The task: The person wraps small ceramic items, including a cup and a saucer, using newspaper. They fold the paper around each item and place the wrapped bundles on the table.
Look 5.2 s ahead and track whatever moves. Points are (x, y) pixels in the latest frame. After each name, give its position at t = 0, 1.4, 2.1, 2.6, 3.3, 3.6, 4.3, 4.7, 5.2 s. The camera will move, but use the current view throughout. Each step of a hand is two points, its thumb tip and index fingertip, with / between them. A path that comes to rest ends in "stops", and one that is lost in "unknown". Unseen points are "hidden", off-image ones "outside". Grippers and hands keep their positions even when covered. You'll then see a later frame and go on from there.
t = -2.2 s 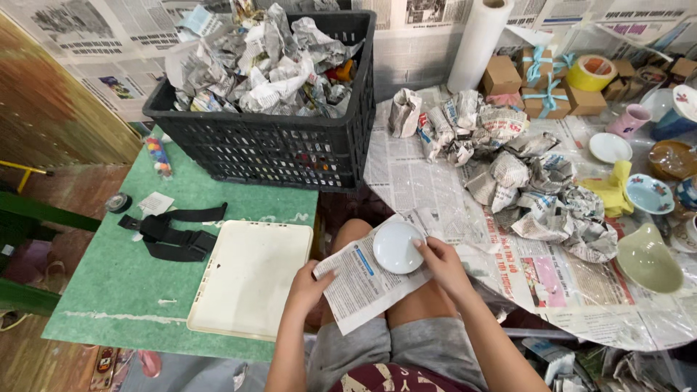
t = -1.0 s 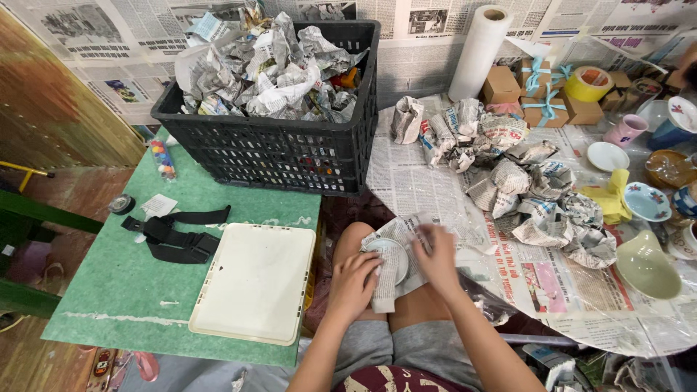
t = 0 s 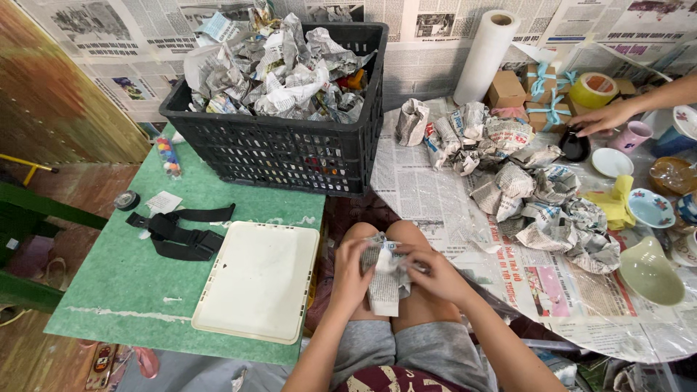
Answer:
small white ceramic saucer: hidden (403, 255) (418, 253) (411, 253) hidden hidden hidden hidden hidden
newspaper wrapping sheet: (387, 274) (385, 271) (409, 271) (389, 263) (426, 259) (426, 249) (420, 248) (412, 253) (425, 256)
left hand: (373, 270)/(369, 245) (352, 249)/(352, 241) (400, 230)/(401, 232) (382, 248)/(379, 235) (425, 263)/(427, 245) (428, 261)/(422, 235) (424, 254)/(421, 244) (410, 249)/(410, 230) (418, 261)/(423, 231)
right hand: (408, 268)/(403, 262) (422, 246)/(429, 245) (427, 250)/(435, 254) (429, 251)/(439, 236) (439, 257)/(436, 240) (445, 261)/(443, 257) (438, 282)/(436, 251) (420, 278)/(416, 253) (433, 281)/(435, 258)

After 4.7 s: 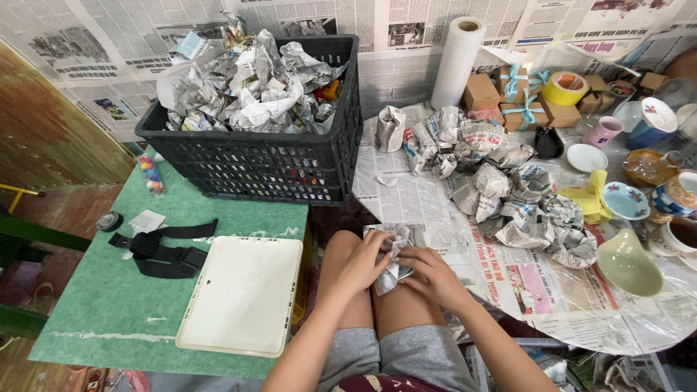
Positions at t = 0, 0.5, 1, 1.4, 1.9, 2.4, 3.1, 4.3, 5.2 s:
newspaper wrapping sheet: (393, 259) (405, 262) (399, 256) (397, 254) (404, 252) (401, 256) (407, 252) (405, 258) (407, 261)
left hand: (391, 255)/(391, 236) (400, 267)/(402, 237) (384, 281)/(390, 266) (384, 284)/(390, 276) (394, 266)/(390, 262) (396, 282)/(398, 269) (398, 272)/(399, 268) (389, 251)/(374, 231) (391, 245)/(386, 234)
right hand: (402, 284)/(396, 259) (415, 286)/(415, 263) (420, 274)/(418, 266) (407, 261)/(409, 255) (419, 280)/(412, 248) (412, 271)/(410, 250) (427, 270)/(438, 242) (420, 248)/(414, 244) (422, 251)/(419, 243)

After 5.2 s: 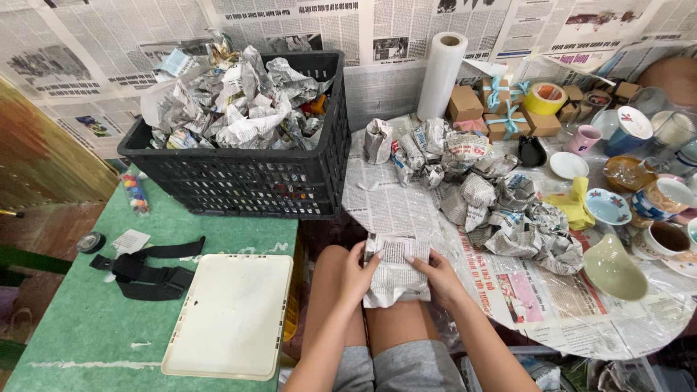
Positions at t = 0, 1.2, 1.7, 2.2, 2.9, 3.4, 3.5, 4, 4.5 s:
newspaper wrapping sheet: (396, 269) (396, 272) (397, 270) (393, 275) (358, 262) (360, 266) (359, 266) (353, 269) (365, 267)
left hand: (380, 253)/(374, 243) (381, 261)/(367, 236) (393, 294)/(366, 249) (369, 292)/(363, 282) (321, 275)/(314, 264) (327, 278)/(319, 265) (329, 281)/(322, 267) (329, 286)/(336, 277) (337, 284)/(351, 270)
right hand: (411, 258)/(408, 251) (411, 256)/(410, 243) (438, 259)/(432, 250) (421, 268)/(418, 255) (403, 261)/(406, 269) (405, 257)/(408, 264) (402, 258)/(405, 263) (392, 255)/(394, 259) (411, 255)/(411, 261)

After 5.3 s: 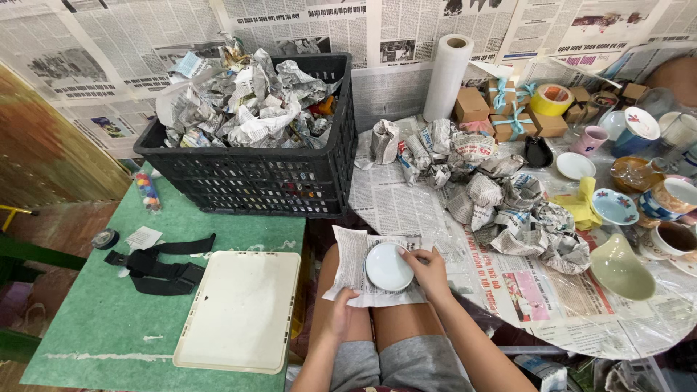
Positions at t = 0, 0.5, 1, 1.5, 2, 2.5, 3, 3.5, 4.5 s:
newspaper wrapping sheet: (366, 270) (395, 271) (406, 268) (403, 270) (395, 280) stops
left hand: (351, 290)/(358, 286) (390, 288)/(396, 276) (391, 279)/(391, 257) (389, 270)/(394, 253) (386, 261)/(368, 230) (388, 258)/(390, 245) (384, 252)/(386, 244) (376, 248)/(375, 236) (356, 276)/(371, 257)
right hand: (401, 253)/(403, 259) (412, 260)/(410, 253) (420, 250)/(415, 243) (421, 247)/(419, 234) (409, 265)/(416, 257) (411, 275)/(409, 261) (401, 263)/(399, 239) (401, 264)/(396, 255) (401, 260)/(403, 255)

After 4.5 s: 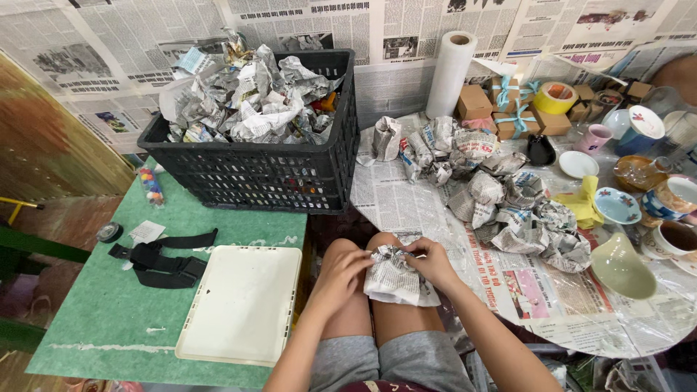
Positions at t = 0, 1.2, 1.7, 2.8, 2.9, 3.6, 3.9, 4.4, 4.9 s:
newspaper wrapping sheet: (396, 277) (398, 278) (392, 262) stops
left hand: (358, 274)/(372, 256) (373, 304)/(392, 294) (369, 286)/(362, 252) (396, 274)/(395, 269) (398, 271)/(395, 266) (350, 244)/(362, 231) (373, 253)/(378, 247) (391, 273)/(380, 245) (379, 265)/(381, 253)
right hand: (402, 259)/(405, 254) (405, 267)/(399, 263) (411, 259)/(405, 253) (413, 263)/(406, 256) (414, 273)/(407, 257) (406, 274)/(403, 261) stops

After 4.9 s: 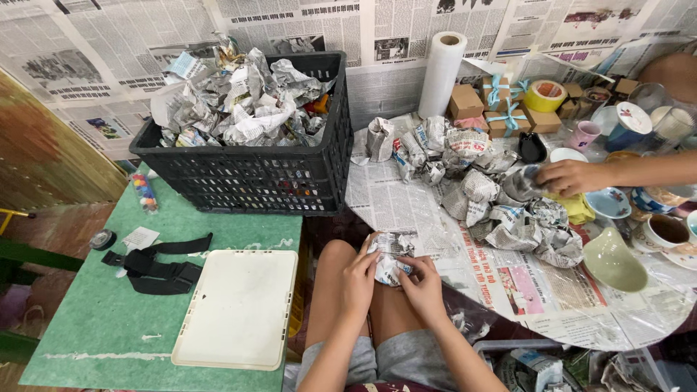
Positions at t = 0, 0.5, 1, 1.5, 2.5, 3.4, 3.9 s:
newspaper wrapping sheet: (392, 259) (390, 255) (388, 264) (394, 262) (393, 261) (394, 258) (393, 234)
left hand: (375, 263)/(376, 251) (356, 249)/(366, 242) (356, 243)/(373, 233) (375, 257)/(376, 230) (386, 260)/(380, 235) (387, 282)/(393, 256) (391, 231)/(385, 231)
right hand: (398, 272)/(400, 260) (401, 268)/(402, 255) (391, 275)/(391, 263) (401, 273)/(405, 261) (394, 269)/(399, 255) (399, 254)/(401, 250) (400, 230)/(402, 228)

